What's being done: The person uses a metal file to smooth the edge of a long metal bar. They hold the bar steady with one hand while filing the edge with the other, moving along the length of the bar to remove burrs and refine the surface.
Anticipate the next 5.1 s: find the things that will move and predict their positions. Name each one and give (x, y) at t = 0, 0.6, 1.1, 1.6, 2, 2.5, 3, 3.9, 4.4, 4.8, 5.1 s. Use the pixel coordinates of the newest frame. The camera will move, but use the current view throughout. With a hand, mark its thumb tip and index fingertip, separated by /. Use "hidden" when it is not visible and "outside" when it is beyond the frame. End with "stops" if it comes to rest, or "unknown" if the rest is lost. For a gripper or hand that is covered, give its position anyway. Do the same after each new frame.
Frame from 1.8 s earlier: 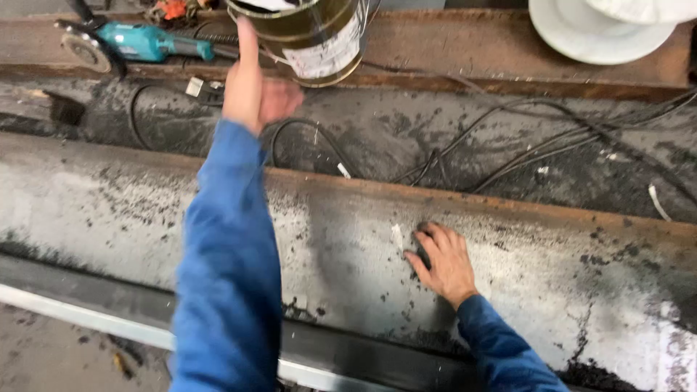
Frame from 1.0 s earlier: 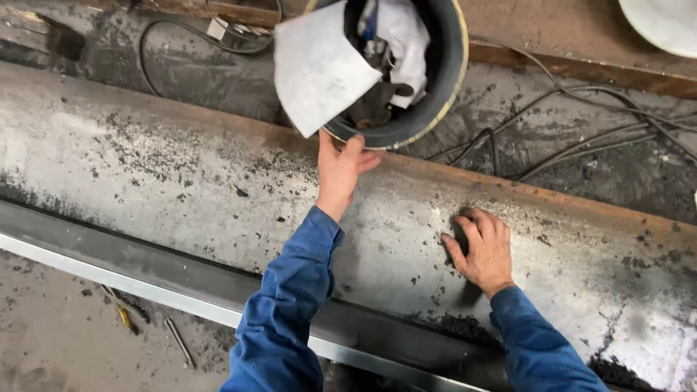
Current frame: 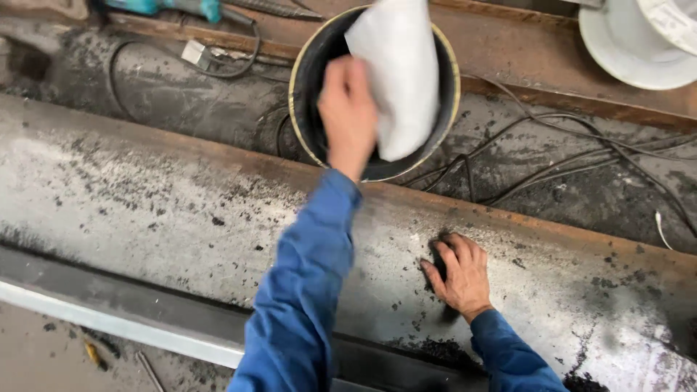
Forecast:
dark slender metal file tool: hidden hidden (317, 142) (386, 266) outside outside outside outside outside outside outside
left hand: (360, 68)/(359, 64) (359, 51)/(351, 54) (289, 138)/(293, 129) (352, 253)/(364, 231) outside outside outside outside outside outside outside
right hand: (423, 263)/(436, 242) (424, 262)/(437, 242) (421, 263)/(433, 244) (440, 276)/(438, 256) outside outside outside outside outside outside outside

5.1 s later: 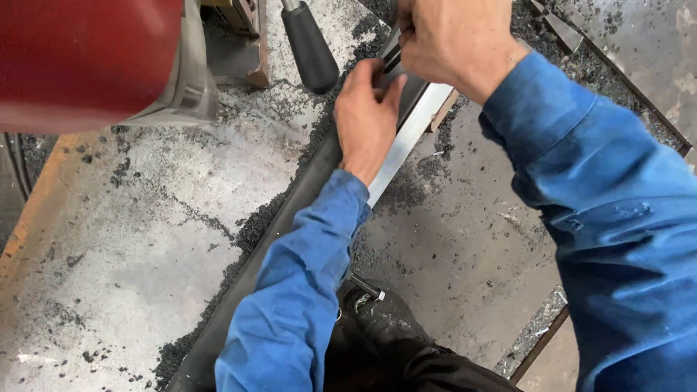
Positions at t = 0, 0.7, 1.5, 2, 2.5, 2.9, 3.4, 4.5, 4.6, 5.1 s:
dark slender metal file tool: (393, 54) (404, 55) (390, 60) (381, 63) (357, 164) (340, 234) (326, 231) (312, 215) (313, 215) (318, 210)
left hand: (401, 84)/(382, 65) (393, 71)/(393, 61) (385, 58)/(393, 50) (355, 83)/(365, 61) (328, 244)/(338, 227) (311, 247)/(324, 235) (307, 236)/(319, 229) (305, 248)/(316, 225) stops
right hand: (423, 30)/(414, 30) (413, 55)/(424, 42) (392, 37)/(386, 33) unknown

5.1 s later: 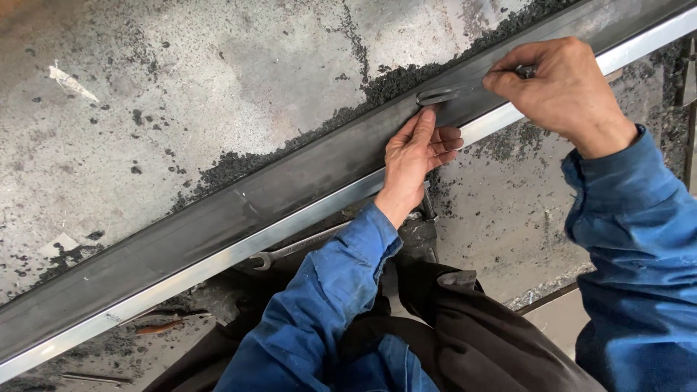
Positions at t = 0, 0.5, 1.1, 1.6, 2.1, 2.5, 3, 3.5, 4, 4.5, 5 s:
dark slender metal file tool: (474, 86) (476, 94) (475, 94) (466, 93) (437, 95) (439, 91) (456, 98) (451, 109) (429, 118) (426, 99) (299, 186)
left hand: (429, 118)/(439, 110) (430, 120)/(441, 114) (429, 121)/(441, 119) (430, 108)/(446, 112) (417, 109)/(437, 111) (417, 116)/(441, 106) (427, 107)/(442, 110) (423, 113)/(437, 118) (410, 123)/(433, 125) (385, 151)/(406, 148) (279, 202)/(303, 184)
right hand: (496, 79)/(496, 74) (497, 89)/(496, 84) (498, 89)/(497, 87) (492, 85)/(493, 79) (472, 83)/(463, 88) (454, 82)/(469, 76) (472, 99)/(493, 78) (473, 112)/(463, 100) (440, 126)/(451, 117) (446, 81)/(454, 89) (308, 198)/(308, 182)

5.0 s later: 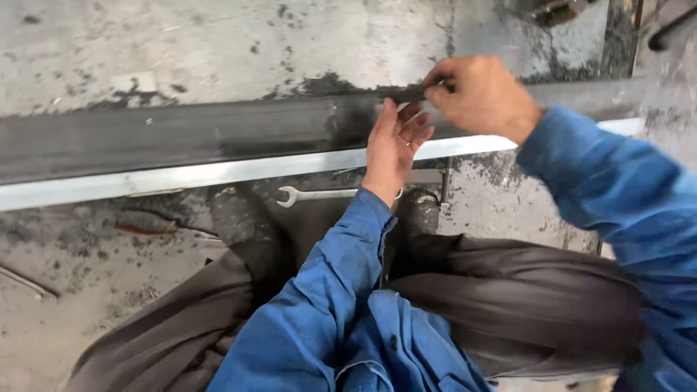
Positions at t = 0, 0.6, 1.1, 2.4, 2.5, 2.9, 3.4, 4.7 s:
dark slender metal file tool: (419, 91) (376, 103) (373, 103) (373, 103) (373, 102) (366, 101) (347, 102) (351, 103)
left hand: (389, 105)/(405, 103) (353, 105)/(364, 101) (353, 106)/(363, 104) (352, 107)/(365, 105) (352, 107)/(365, 104) (352, 110)/(364, 100) (355, 113)/(368, 102) (355, 127)/(372, 122)
right hand: (439, 91)/(433, 86) (388, 107)/(379, 101) (385, 104)/(376, 99) (386, 103)/(376, 97) (385, 103)/(375, 97) (375, 100)/(376, 101) (351, 94)/(350, 90) (368, 100)/(369, 101)

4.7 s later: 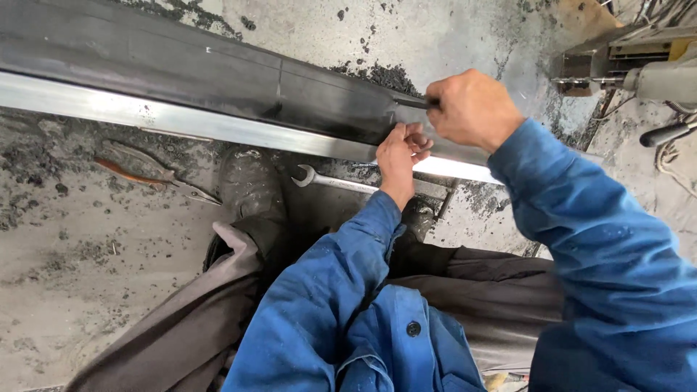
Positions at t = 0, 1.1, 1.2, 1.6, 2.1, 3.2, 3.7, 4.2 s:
dark slender metal file tool: (420, 103) (405, 108) (404, 103) (425, 108) (410, 103) (351, 85) (271, 57) (245, 41)
left hand: (402, 125)/(419, 126) (400, 118)/(410, 120) (400, 120)/(412, 117) (401, 122)/(415, 115) (405, 122)/(414, 117) (305, 98)/(318, 66) (227, 66)/(233, 48) (224, 63)/(242, 43)
right hand: (442, 107)/(438, 107) (422, 125)/(431, 119) (421, 114)/(429, 107) (446, 108)/(439, 105) (426, 112)/(429, 109) (381, 86)/(371, 73) (310, 83)/(271, 40) (263, 44)/(235, 29)

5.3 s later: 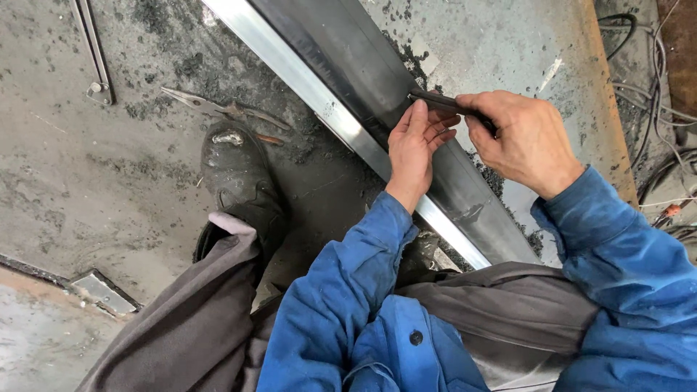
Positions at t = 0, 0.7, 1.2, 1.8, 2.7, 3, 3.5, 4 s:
dark slender metal file tool: (452, 106) (443, 100) (415, 101) (450, 108) (446, 71) outside outside outside
left hand: (418, 105)/(438, 104) (423, 107)/(438, 98) (423, 107)/(437, 101) (421, 100)/(436, 109) (405, 94)/(429, 81) outside outside outside
right hand: (477, 119)/(463, 101) (467, 115)/(464, 115) (442, 110)/(441, 100) (461, 122)/(458, 106) (463, 84)/(458, 76) outside outside outside

